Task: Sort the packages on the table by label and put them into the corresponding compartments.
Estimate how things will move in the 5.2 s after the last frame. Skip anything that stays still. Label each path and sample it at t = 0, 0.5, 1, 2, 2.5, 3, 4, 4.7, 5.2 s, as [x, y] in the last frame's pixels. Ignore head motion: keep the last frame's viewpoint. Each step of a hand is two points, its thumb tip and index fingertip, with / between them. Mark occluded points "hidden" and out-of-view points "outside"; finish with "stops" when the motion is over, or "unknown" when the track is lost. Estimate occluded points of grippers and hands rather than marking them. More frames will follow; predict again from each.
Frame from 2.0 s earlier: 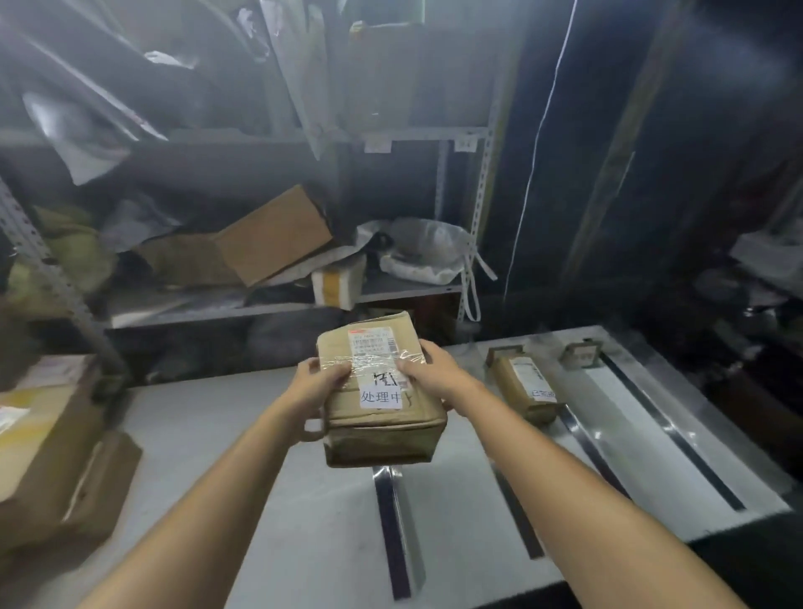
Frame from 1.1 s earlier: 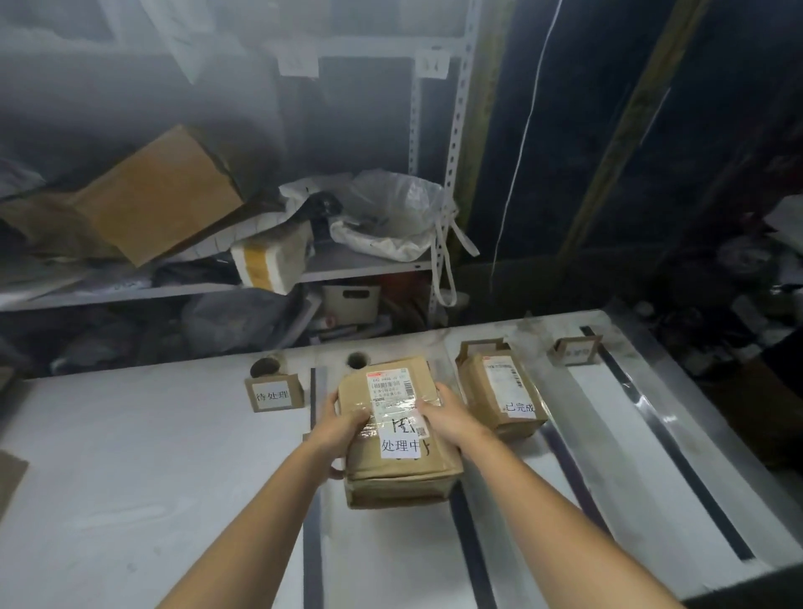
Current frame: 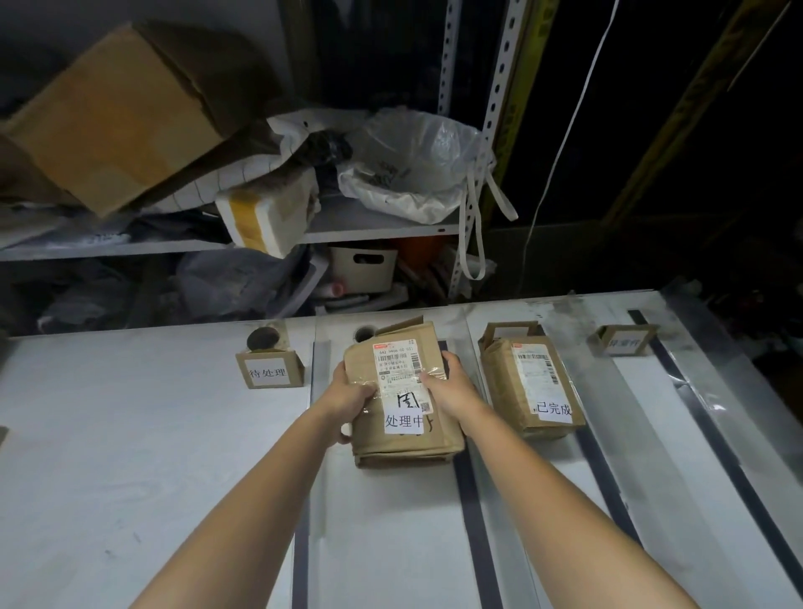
cardboard box with yellow tape stripe: outside outside outside outside outside outside outside outside [168, 512]
left hand: [372, 387]/[354, 366] [357, 362]/[334, 346] outside outside outside outside outside outside outside
right hand: [422, 374]/[435, 353] [416, 365]/[423, 354] [142, 318]/[176, 277] outside outside outside outside outside outside/[117, 567]

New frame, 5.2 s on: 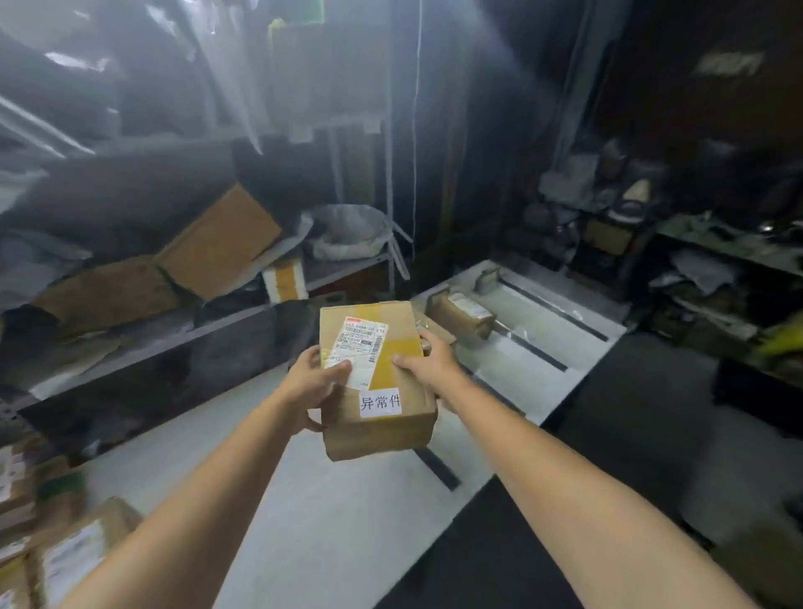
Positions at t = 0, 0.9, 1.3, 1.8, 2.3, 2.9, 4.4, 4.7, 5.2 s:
cardboard box with yellow tape stripe: [375, 377] [565, 311] [554, 284] [529, 279] [513, 302] [509, 311] [492, 308] stops
left hand: [349, 365]/[327, 350] [569, 284]/[548, 278] [559, 257]/[537, 254] [547, 251]/[525, 252] [530, 271]/[508, 274] [528, 277]/[509, 281] [513, 263]/[497, 263] [514, 252]/[497, 252] [506, 243]/[474, 243]
right hand: [394, 357]/[409, 333] [598, 287]/[611, 275] [579, 257]/[589, 245] [562, 247]/[558, 238] [542, 263]/[536, 255] [538, 267]/[531, 260] [528, 256]/[518, 255] [529, 240]/[517, 240] [507, 230]/[485, 229]

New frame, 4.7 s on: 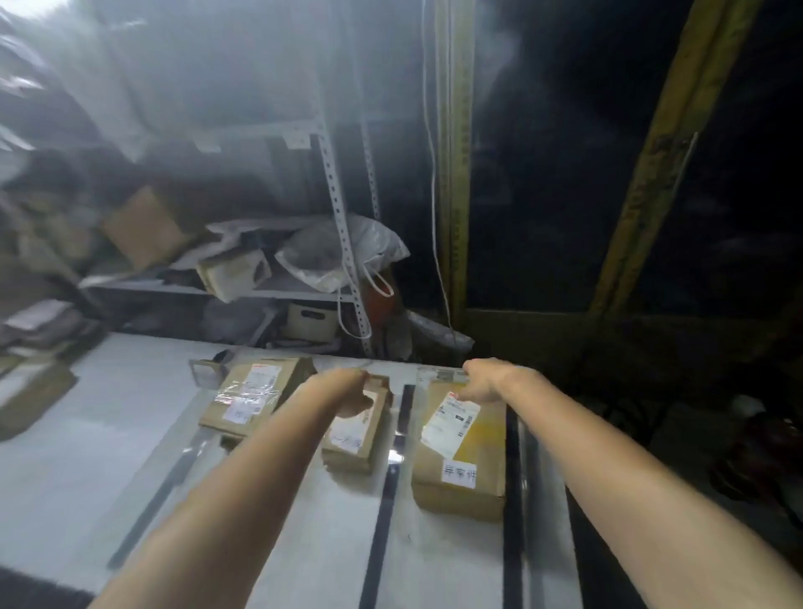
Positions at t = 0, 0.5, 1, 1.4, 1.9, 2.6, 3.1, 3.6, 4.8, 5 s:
left hand: [369, 397]/[367, 378] [60, 374]/[46, 347] outside outside outside outside outside outside outside outside
right hand: [455, 397]/[464, 382] [207, 357]/[232, 335] outside outside outside outside outside outside outside outside

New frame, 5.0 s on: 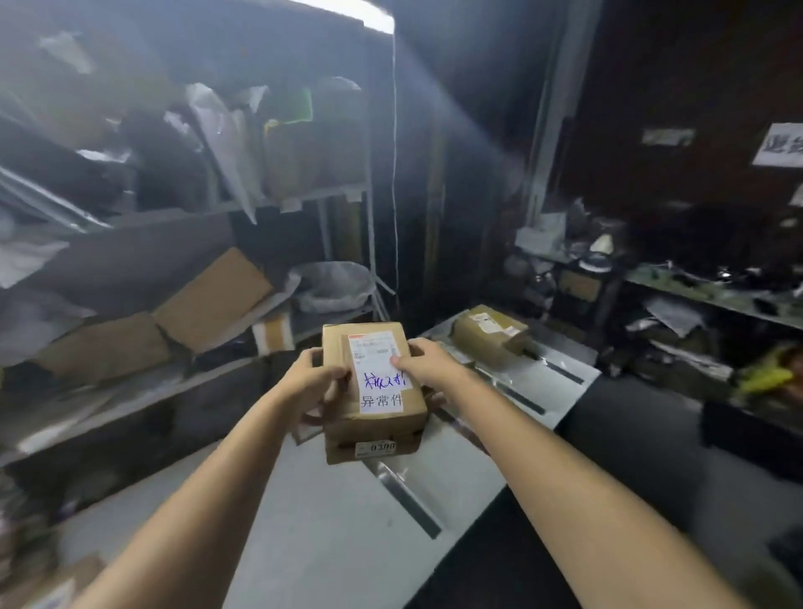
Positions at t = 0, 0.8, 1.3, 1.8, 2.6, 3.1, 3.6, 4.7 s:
cardboard box with blue handwriting on label: [371, 389] [523, 335] [539, 317] [509, 305] [490, 311] [493, 307] [492, 301] [492, 301]
left hand: [343, 367]/[330, 352] [509, 313]/[494, 305] [533, 300]/[517, 294] [506, 293]/[488, 291] [492, 297]/[473, 296] [490, 295]/[471, 296] [466, 316]/[441, 322] outside
right hand: [395, 361]/[404, 349] [540, 310]/[543, 308] [562, 295]/[560, 291] [524, 285]/[519, 278] [499, 292]/[490, 287] [499, 283]/[488, 279] [470, 287]/[450, 285] outside

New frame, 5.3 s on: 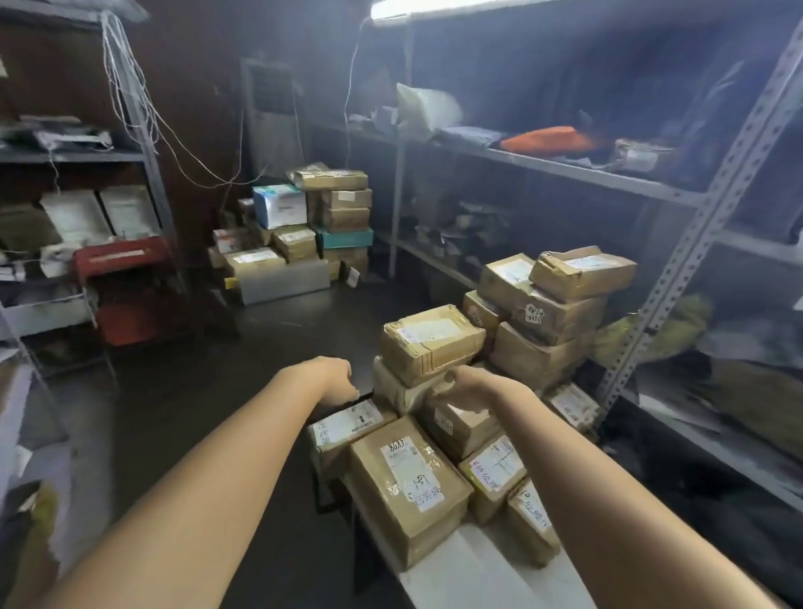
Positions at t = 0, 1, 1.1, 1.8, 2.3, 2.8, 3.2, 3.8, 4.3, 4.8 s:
crumpled tape-wrapped cardboard box: [433, 343] [427, 342] [426, 342] [438, 356] [568, 472] outside outside outside outside outside
left hand: [355, 392]/[345, 377] [418, 319]/[416, 311] [421, 319]/[420, 317] [433, 330]/[438, 321] [561, 432]/[570, 421] outside outside outside outside outside
right hand: [432, 401]/[443, 383] [443, 332]/[466, 340] [437, 332]/[464, 337] [447, 347]/[483, 349] [585, 467]/[649, 481] outside outside outside outside outside

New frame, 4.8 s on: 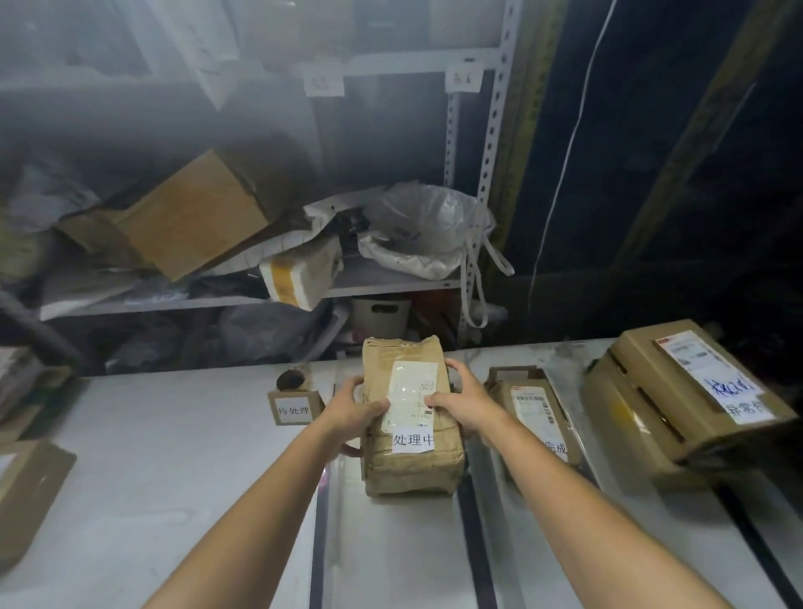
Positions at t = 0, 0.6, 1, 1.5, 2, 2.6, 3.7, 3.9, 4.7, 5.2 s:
crumpled tape-wrapped cardboard box: [410, 414] [410, 412] [407, 417] hidden hidden hidden [393, 394] stops
left hand: [389, 405]/[366, 380] [376, 400]/[361, 374] [248, 420]/[241, 390] outside outside outside outside outside outside [740, 593]/[701, 526]
right hand: [426, 401]/[443, 360] [426, 402]/[433, 370] [379, 368]/[383, 350] outside outside outside outside outside outside outside

